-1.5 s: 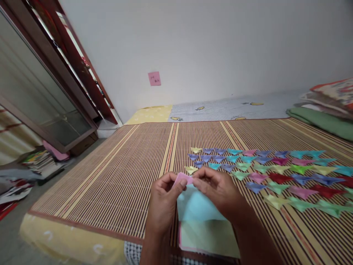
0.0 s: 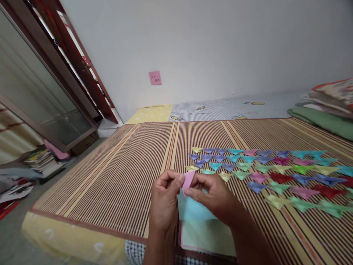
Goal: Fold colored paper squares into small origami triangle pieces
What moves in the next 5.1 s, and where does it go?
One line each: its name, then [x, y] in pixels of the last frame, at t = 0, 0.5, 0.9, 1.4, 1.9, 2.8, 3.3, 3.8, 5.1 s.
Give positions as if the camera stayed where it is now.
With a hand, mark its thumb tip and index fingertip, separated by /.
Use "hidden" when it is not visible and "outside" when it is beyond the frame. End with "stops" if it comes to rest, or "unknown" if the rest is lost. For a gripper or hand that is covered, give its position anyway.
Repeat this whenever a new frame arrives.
pink origami paper: [188, 180] [183, 176] [186, 177] [190, 172] [189, 174] [189, 173] [185, 171] [185, 173] [184, 175]
left hand: [185, 175]/[182, 183] [182, 172]/[177, 177] [182, 172]/[183, 175] [190, 173]/[189, 169] [185, 175]/[187, 168] [191, 175]/[188, 169] [186, 174]/[185, 169] [187, 173]/[184, 175] [182, 172]/[176, 171]
right hand: [185, 189]/[189, 195] [183, 188]/[189, 197] [190, 178]/[188, 183] [195, 172]/[190, 176] [198, 174]/[191, 173] [196, 174]/[191, 175] [191, 175]/[188, 177] [189, 174]/[191, 180] [189, 173]/[189, 179]

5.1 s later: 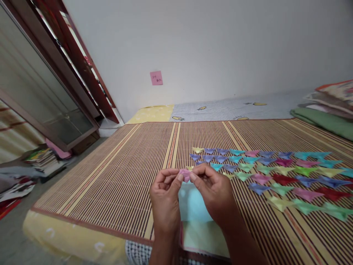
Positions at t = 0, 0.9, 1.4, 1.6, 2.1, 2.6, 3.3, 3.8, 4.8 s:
left hand: [183, 172]/[177, 171] [188, 176]/[183, 180] [193, 180]/[189, 181] [191, 177]/[190, 181] [189, 175]/[191, 178] [191, 176]/[191, 174] [189, 177]/[189, 179] [188, 174]/[186, 174] [187, 171]/[182, 167]
right hand: [190, 173]/[190, 179] [188, 179]/[190, 179] [194, 178]/[199, 188] [194, 176]/[197, 183] [194, 177]/[194, 179] [196, 175]/[190, 177] [194, 175]/[194, 181] [196, 172]/[195, 180] [193, 173]/[198, 174]

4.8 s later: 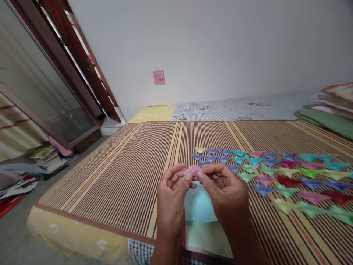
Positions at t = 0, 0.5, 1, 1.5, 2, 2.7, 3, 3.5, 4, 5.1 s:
pink origami paper: [194, 172] [194, 171] [191, 174] [190, 175] [192, 174] [195, 176] [193, 175] [200, 175] [201, 179] [204, 180]
left hand: [192, 171]/[186, 167] [195, 174]/[193, 174] [193, 175]/[192, 183] [192, 174]/[191, 184] [191, 173]/[192, 185] [193, 175]/[194, 187] [192, 175]/[192, 175] [199, 176]/[198, 174] [201, 176]/[200, 175] [203, 173]/[203, 176]
right hand: [198, 172]/[203, 173] [197, 171]/[201, 171] [195, 174]/[198, 175] [194, 176]/[198, 189] [196, 175]/[199, 189] [196, 175]/[200, 191] [197, 176]/[197, 187] [204, 176]/[195, 175] [206, 173]/[200, 175] [208, 173]/[205, 180]

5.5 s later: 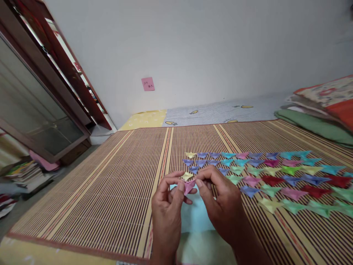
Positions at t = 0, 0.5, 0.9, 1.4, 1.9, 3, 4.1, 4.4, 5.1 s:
pink origami paper: [189, 187] [187, 187] [194, 186] [193, 187] [194, 204] [184, 185] [186, 195] [187, 195] [189, 189]
left hand: [185, 181]/[186, 185] [186, 183]/[190, 185] [189, 186]/[195, 187] [193, 186]/[197, 191] [198, 197]/[194, 192] [190, 183]/[183, 183] [188, 191]/[190, 198] [187, 189]/[191, 198] [185, 187]/[192, 193]
right hand: [201, 178]/[198, 187] [195, 181]/[193, 182] [200, 182]/[197, 186] [199, 180]/[198, 189] [199, 192]/[192, 193] [193, 189]/[191, 191] [192, 189]/[190, 196] [193, 187]/[193, 196] [201, 185]/[198, 190]

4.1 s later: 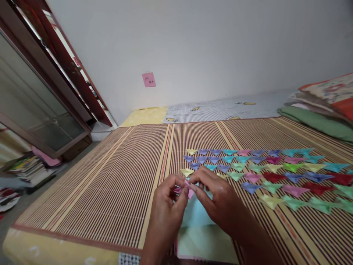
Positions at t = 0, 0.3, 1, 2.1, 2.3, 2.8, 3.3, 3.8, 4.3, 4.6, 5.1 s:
pink origami paper: [186, 190] [188, 190] [190, 184] [193, 183] [193, 183] [191, 182] [195, 181] [187, 182] [181, 182] [179, 180] [233, 182]
left hand: [189, 186]/[191, 193] [188, 184]/[192, 193] [186, 182]/[193, 188] [190, 181]/[196, 185] [191, 182]/[197, 187] [188, 180]/[192, 182] [187, 175]/[182, 168] [193, 178]/[184, 170] [187, 177]/[180, 171] [184, 175]/[180, 172] [179, 173]/[176, 169]
right hand: [193, 184]/[191, 192] [193, 183]/[194, 191] [202, 180]/[199, 185] [196, 177]/[196, 184] [196, 177]/[196, 186] [196, 178]/[197, 182] [202, 174]/[203, 184] [194, 176]/[197, 187] [197, 183]/[186, 187] [193, 180]/[186, 188] [245, 182]/[240, 185]

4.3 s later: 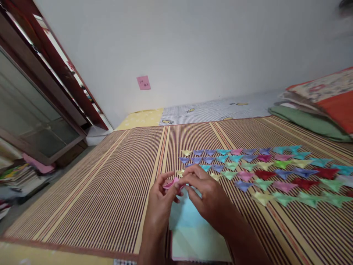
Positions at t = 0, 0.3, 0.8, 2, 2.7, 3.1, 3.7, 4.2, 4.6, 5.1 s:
pink origami paper: [173, 184] [172, 182] [226, 181] [226, 186] [231, 187] hidden hidden hidden hidden hidden
light blue paper square: [188, 210] [188, 210] [188, 210] [188, 210] [185, 212] [184, 202] [186, 183] [177, 168] [174, 173] [179, 175]
left hand: [180, 179]/[174, 173] [178, 177]/[174, 174] [172, 175]/[171, 171] [171, 176]/[170, 174] [170, 183]/[168, 190] [176, 187]/[174, 182] [172, 180]/[174, 189] [167, 176]/[161, 181] [173, 175]/[171, 167] [180, 179]/[177, 177]
right hand: [190, 184]/[179, 188] [186, 181]/[180, 189] [238, 181]/[234, 184] [227, 180]/[226, 186] [195, 183]/[199, 189] [200, 173]/[204, 177] [204, 172]/[213, 182] [201, 171]/[208, 178] [198, 170]/[203, 164] [200, 169]/[201, 164]

